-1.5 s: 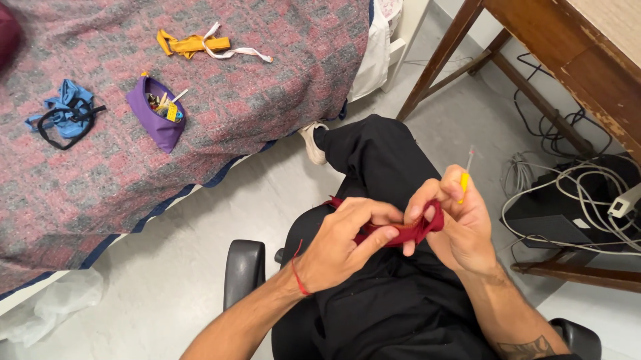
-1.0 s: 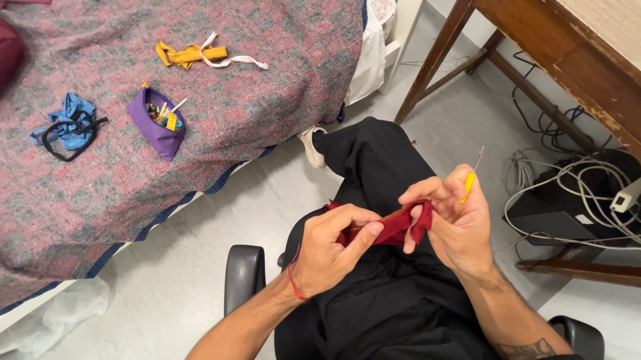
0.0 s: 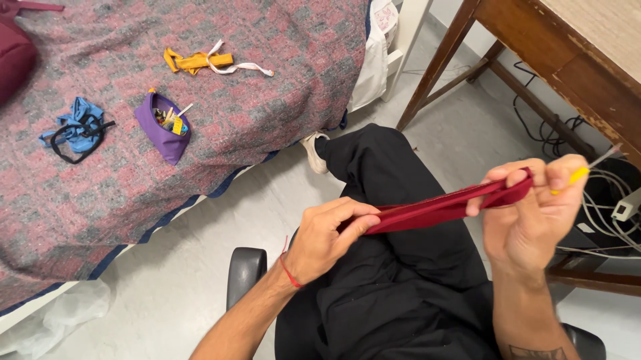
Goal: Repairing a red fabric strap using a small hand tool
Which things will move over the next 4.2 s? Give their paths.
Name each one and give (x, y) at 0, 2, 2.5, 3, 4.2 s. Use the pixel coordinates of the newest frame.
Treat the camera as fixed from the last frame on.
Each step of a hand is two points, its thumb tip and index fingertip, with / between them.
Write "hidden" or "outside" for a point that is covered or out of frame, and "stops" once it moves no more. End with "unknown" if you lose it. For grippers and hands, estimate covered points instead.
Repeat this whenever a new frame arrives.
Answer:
red fabric strap: (431, 213) (497, 208) (416, 233) (386, 230) (394, 231)
yellow-handled seam ripper: (579, 174) hidden (468, 228) (457, 212) (496, 210)
left hand: (375, 221)/(378, 214) (331, 190)/(327, 196) (393, 251)/(391, 227) (375, 224)/(379, 206) (382, 242)/(383, 240)
right hand: (515, 173)/(550, 182) (618, 204)/(605, 243) (403, 232)/(448, 232) (402, 224)/(441, 224) (433, 219)/(474, 223)

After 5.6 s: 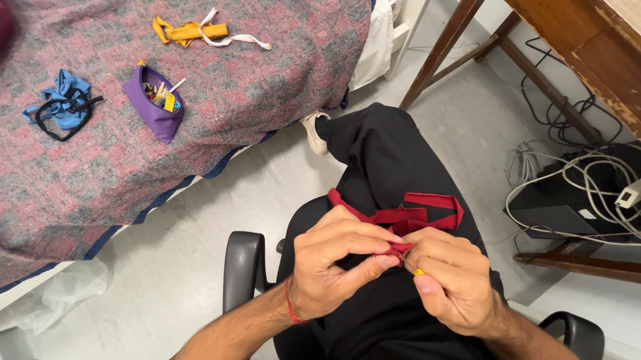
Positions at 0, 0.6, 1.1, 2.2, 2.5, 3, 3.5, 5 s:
left hand: (398, 261)/(391, 252) (393, 254)/(392, 249) (400, 261)/(398, 255) (393, 249)/(389, 245) stops

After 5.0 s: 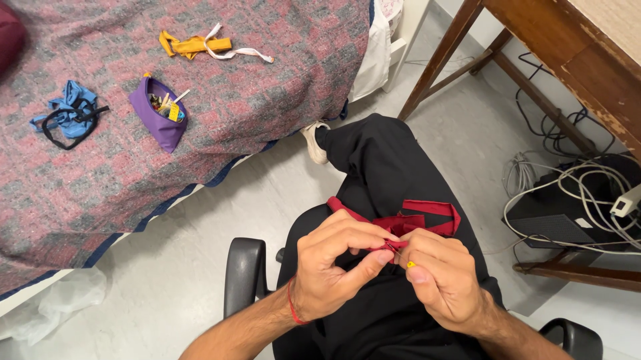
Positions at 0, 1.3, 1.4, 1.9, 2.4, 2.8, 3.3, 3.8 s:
left hand: (392, 251)/(388, 248) (389, 252)/(390, 248) (388, 251)/(392, 249) (384, 250)/(387, 255) (380, 246)/(389, 248) (378, 245)/(389, 249) (382, 250)/(392, 251) (383, 252)/(391, 251)
right hand: (415, 267)/(416, 280) (417, 268)/(411, 280) (416, 268)/(410, 279) (413, 269)/(407, 278) (415, 260)/(418, 287) (411, 265)/(399, 279) (414, 267)/(406, 286) (414, 265)/(411, 287)

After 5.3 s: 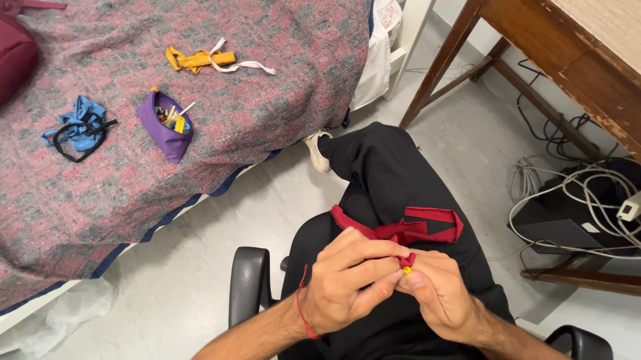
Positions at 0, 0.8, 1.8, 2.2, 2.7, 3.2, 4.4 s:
red fabric strap: (406, 259) (389, 243) (397, 260) (395, 272) (398, 273) (404, 276) (407, 259)
yellow-handled seam ripper: (407, 270) (460, 216) (468, 227) (425, 296) (426, 292) (424, 289) (456, 222)
left hand: (396, 269)/(402, 265) (395, 249)/(391, 247) (402, 270)/(396, 265) (400, 283)/(391, 276) (401, 283)/(392, 274) (406, 287)/(403, 281) (404, 262)/(399, 257)
right hand: (412, 272)/(403, 290) (404, 249)/(452, 238) (415, 257)/(456, 247) (424, 298)/(430, 302) (425, 295)/(425, 299) (422, 292)/(422, 298) (409, 258)/(434, 244)

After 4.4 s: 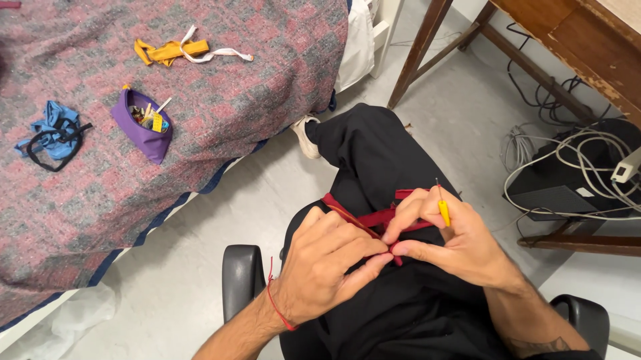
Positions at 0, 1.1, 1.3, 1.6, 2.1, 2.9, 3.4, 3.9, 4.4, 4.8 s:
red fabric strap: (394, 250) (397, 268) (411, 270) (400, 280) (394, 287) (384, 255) (386, 252) (387, 252) (393, 253) (406, 264)
yellow-handled seam ripper: (443, 207) (461, 201) (476, 204) (478, 207) (475, 215) (411, 289) (407, 286) stops
left hand: (391, 254)/(385, 249) (389, 282)/(389, 282) (391, 297)/(387, 297) (388, 297)/(378, 300) (387, 309)/(368, 311) (364, 276)/(363, 277) (365, 275)/(366, 276) (364, 275)/(365, 275) (373, 280)/(371, 278) (390, 302)/(389, 299)
right hand: (396, 248)/(421, 232) (411, 249)/(453, 224) (420, 255)/(463, 226) (426, 254)/(465, 230) (421, 261)/(462, 237) (407, 295)/(410, 296) (407, 293)/(410, 292) (406, 291)/(410, 292) (404, 293)/(402, 288) (411, 295)/(393, 286)

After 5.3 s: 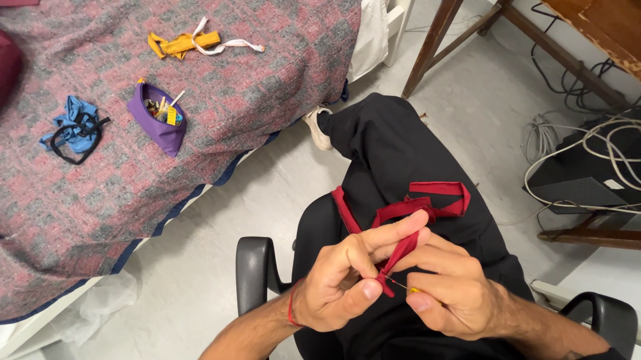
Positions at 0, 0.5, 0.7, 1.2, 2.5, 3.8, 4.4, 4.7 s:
left hand: (375, 281)/(371, 286) (375, 280)/(369, 284) (375, 280)/(368, 284) (379, 282)/(372, 285) (363, 281)/(359, 287) (360, 290)/(354, 292) (368, 292)/(360, 295) (364, 288)/(358, 291)
right hand: (416, 297)/(414, 296) (412, 295)/(402, 285) (411, 297)/(411, 290) (410, 293)/(404, 284) (407, 294)/(401, 288) (408, 298)/(397, 296) (403, 298)/(396, 289) (405, 298)/(403, 295)

